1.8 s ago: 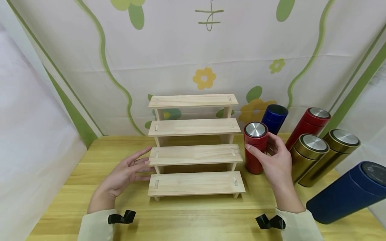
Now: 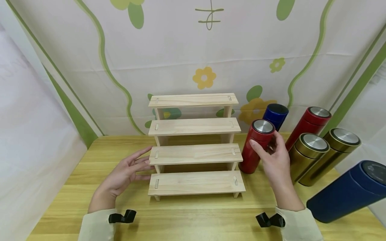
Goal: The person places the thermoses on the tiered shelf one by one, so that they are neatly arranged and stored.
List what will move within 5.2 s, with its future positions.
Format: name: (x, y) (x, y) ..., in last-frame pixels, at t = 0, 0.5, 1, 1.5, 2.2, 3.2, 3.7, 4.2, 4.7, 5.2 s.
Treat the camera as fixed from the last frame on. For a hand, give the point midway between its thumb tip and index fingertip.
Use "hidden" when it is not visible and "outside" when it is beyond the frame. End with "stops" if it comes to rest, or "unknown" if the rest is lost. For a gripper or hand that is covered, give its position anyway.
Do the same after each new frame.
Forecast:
red thermos with silver top: (257, 146) (258, 146) (257, 147) (256, 147) (261, 144) (263, 146) (264, 147) (263, 145) (251, 126) (224, 107)
right hand: (263, 133) (265, 133) (263, 133) (261, 133) (266, 132) (269, 134) (269, 134) (268, 131) (252, 109) (221, 84)

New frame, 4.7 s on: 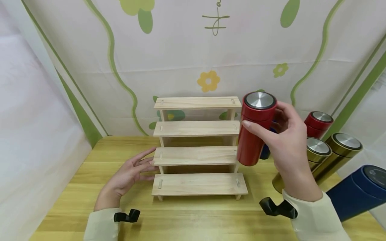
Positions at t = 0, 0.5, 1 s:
red thermos with silver top: (255, 129) (229, 110) (197, 89)
right hand: (256, 112) (227, 87) (192, 64)

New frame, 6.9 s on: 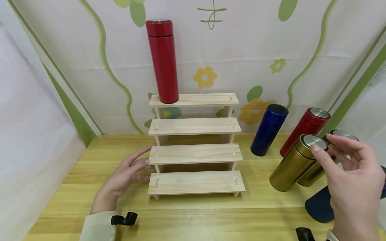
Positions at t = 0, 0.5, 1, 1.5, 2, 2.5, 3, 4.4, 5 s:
right hand: (326, 141) (320, 141) (312, 144) (310, 146) (308, 146) (307, 145) (305, 144) (300, 145) (300, 144)

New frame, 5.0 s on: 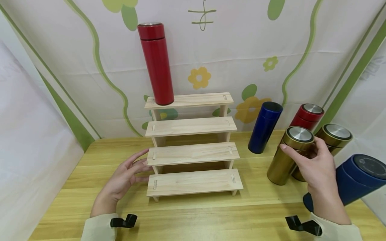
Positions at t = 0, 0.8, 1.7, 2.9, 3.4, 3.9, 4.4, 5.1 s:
gold thermos with silver top: (289, 156) (289, 155) (289, 155) (278, 152) (272, 145) (271, 131) (264, 113) (242, 81)
right hand: (294, 140) (296, 139) (296, 139) (288, 139) (278, 132) (277, 115) (269, 92) (245, 51)

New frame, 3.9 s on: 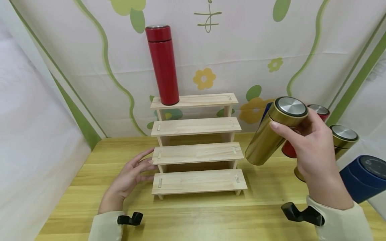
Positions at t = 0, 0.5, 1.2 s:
gold thermos with silver top: (275, 131) (268, 113) (247, 81)
right hand: (281, 116) (273, 93) (250, 52)

